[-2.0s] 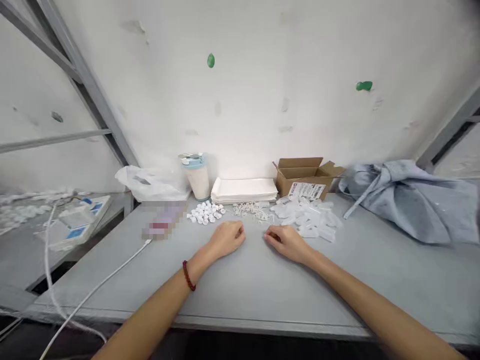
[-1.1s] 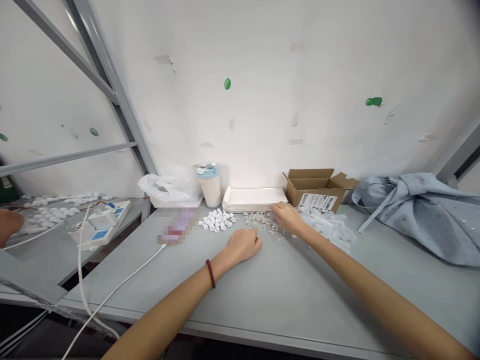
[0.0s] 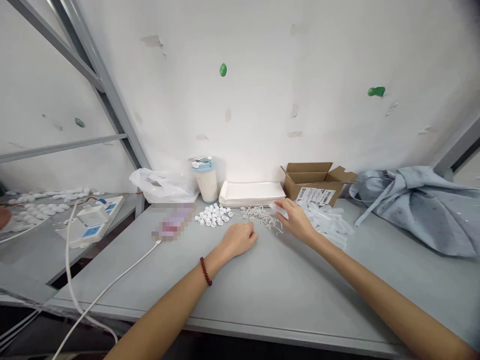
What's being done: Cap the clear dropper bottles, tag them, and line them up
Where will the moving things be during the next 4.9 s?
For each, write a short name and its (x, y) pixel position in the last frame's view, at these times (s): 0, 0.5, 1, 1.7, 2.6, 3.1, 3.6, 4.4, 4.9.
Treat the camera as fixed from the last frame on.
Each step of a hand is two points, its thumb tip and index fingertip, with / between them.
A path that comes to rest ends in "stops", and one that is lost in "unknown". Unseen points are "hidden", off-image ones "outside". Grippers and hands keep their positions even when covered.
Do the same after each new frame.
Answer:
clear dropper bottle: (280, 209) (278, 236) (277, 229) (281, 228) (277, 233) (279, 233) (279, 233) (281, 237) (278, 243)
left hand: (252, 233)/(251, 236) (276, 232)/(277, 232) (264, 230)/(269, 230) (264, 229)/(271, 229) (273, 231)/(276, 235) (274, 235)/(276, 234) (271, 235)/(277, 236) (283, 251)/(284, 233) (283, 256)/(286, 235)
right hand: (279, 213)/(274, 206) (277, 241)/(279, 230) (278, 236)/(276, 229) (280, 232)/(281, 226) (276, 244)/(274, 229) (278, 239)/(276, 230) (276, 242)/(274, 226) (278, 237)/(279, 231) (277, 240)/(274, 239)

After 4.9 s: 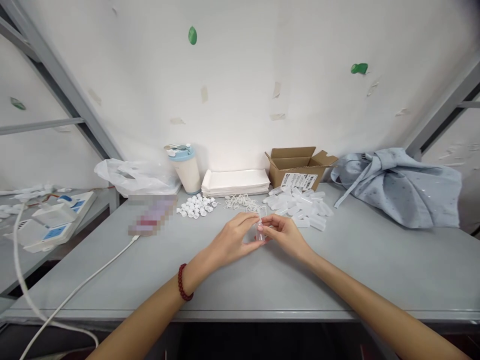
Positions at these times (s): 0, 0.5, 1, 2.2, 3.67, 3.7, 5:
clear dropper bottle: (260, 230) (197, 241) (188, 242) (181, 243) (182, 238) stops
small needle-tip cap: (259, 219) (199, 232) (192, 233) (191, 234) (188, 229) stops
left hand: (264, 242)/(267, 222) (198, 250)/(202, 231) (189, 250)/(196, 231) (181, 256)/(191, 230) (183, 250)/(189, 227) (183, 250)/(189, 227) (260, 221)/(262, 222)
right hand: (258, 227)/(257, 226) (262, 221)/(261, 228) (264, 220)/(263, 229) (265, 218)/(265, 229) (265, 219)/(266, 231) (265, 219)/(266, 231) (284, 215)/(273, 211)

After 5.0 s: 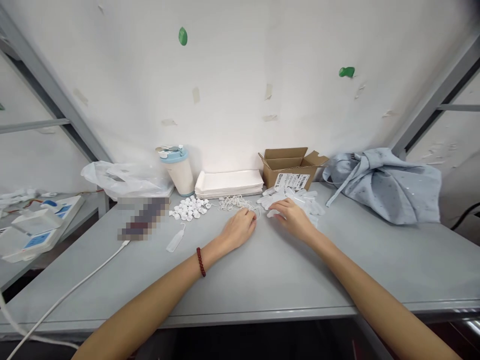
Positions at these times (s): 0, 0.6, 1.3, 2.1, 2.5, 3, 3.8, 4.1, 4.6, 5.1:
clear dropper bottle: hidden (268, 217) (260, 218) (261, 219) (262, 226) (261, 229) (195, 244) (183, 244) stops
small needle-tip cap: hidden hidden (248, 217) (248, 214) (259, 215) (262, 218) (199, 232) (189, 233) stops
left hand: (254, 222)/(256, 223) (251, 226)/(253, 228) (253, 220)/(249, 225) (249, 208)/(251, 220) (257, 223)/(260, 218) (265, 239)/(269, 219) (196, 254)/(203, 234) (182, 252)/(190, 232) stops
right hand: (277, 214)/(267, 211) (272, 220)/(263, 215) (267, 220)/(256, 213) (261, 223)/(258, 217) (262, 220)/(259, 217) (261, 220)/(262, 220) (254, 228)/(255, 232) (255, 227)/(256, 232) stops

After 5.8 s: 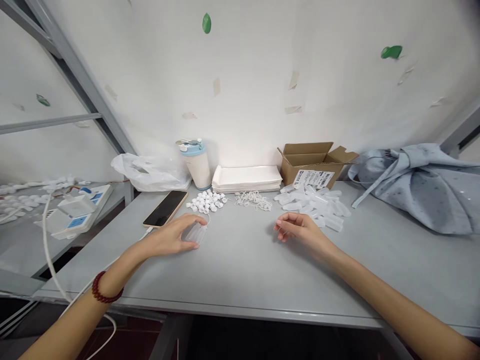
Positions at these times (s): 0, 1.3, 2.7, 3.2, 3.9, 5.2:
clear dropper bottle: hidden hidden hidden hidden (292, 206) (274, 217)
left hand: (198, 243)/(206, 225) (209, 235)/(199, 224) (201, 231)/(194, 220) (210, 225)/(205, 210) (272, 211)/(267, 209) (266, 216)/(271, 212)
right hand: (276, 221)/(279, 229) (277, 221)/(279, 230) (276, 221)/(279, 230) (277, 220)/(279, 228) (300, 212)/(295, 210) (279, 223)/(273, 212)

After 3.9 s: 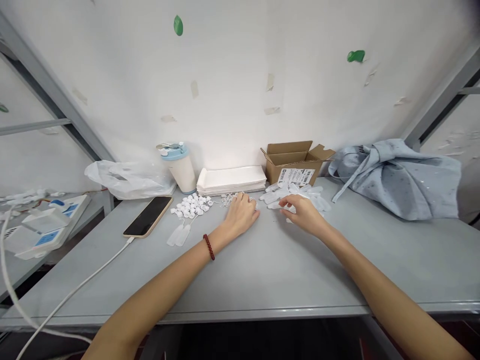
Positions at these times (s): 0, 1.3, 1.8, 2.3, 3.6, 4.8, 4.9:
clear dropper bottle: (276, 205) (257, 217) (259, 220) (259, 220) (261, 225) (185, 237) (184, 237)
small needle-tip cap: hidden (251, 213) (255, 214) (256, 213) (261, 214) (191, 227) (191, 226)
left hand: (257, 211)/(253, 209) (250, 216)/(255, 212) (251, 221)/(262, 213) (251, 221)/(263, 215) (263, 233)/(262, 213) (189, 246)/(196, 229) (189, 246)/(195, 228)
right hand: (283, 210)/(279, 208) (262, 223)/(257, 212) (262, 223)/(254, 210) (261, 223)/(256, 213) (262, 218)/(257, 215) (250, 232)/(250, 235) (250, 232)/(251, 235)

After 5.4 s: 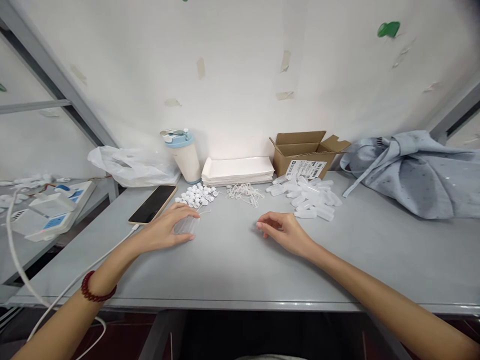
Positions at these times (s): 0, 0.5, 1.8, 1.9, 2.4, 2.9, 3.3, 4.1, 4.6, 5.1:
clear dropper bottle: hidden hidden hidden hidden hidden (280, 181) (279, 183) (263, 199) stops
small needle-tip cap: hidden hidden hidden hidden (244, 185) (252, 202) (246, 191) (256, 194) (260, 193) (262, 192)
left hand: (194, 235)/(200, 219) (221, 210)/(223, 205) (250, 183)/(248, 183) (248, 183)/(246, 181) (245, 188)/(245, 185) (253, 206)/(255, 210) (247, 193)/(248, 195) (256, 202)/(261, 191) (257, 204)/(267, 192) (258, 205)/(266, 195)
right hand: (258, 224)/(258, 229) (268, 213)/(266, 216) (236, 243)/(222, 224) (232, 247)/(216, 231) (265, 200)/(256, 195) (291, 191)/(284, 186) (282, 186)/(284, 182) (261, 207)/(264, 194) stops

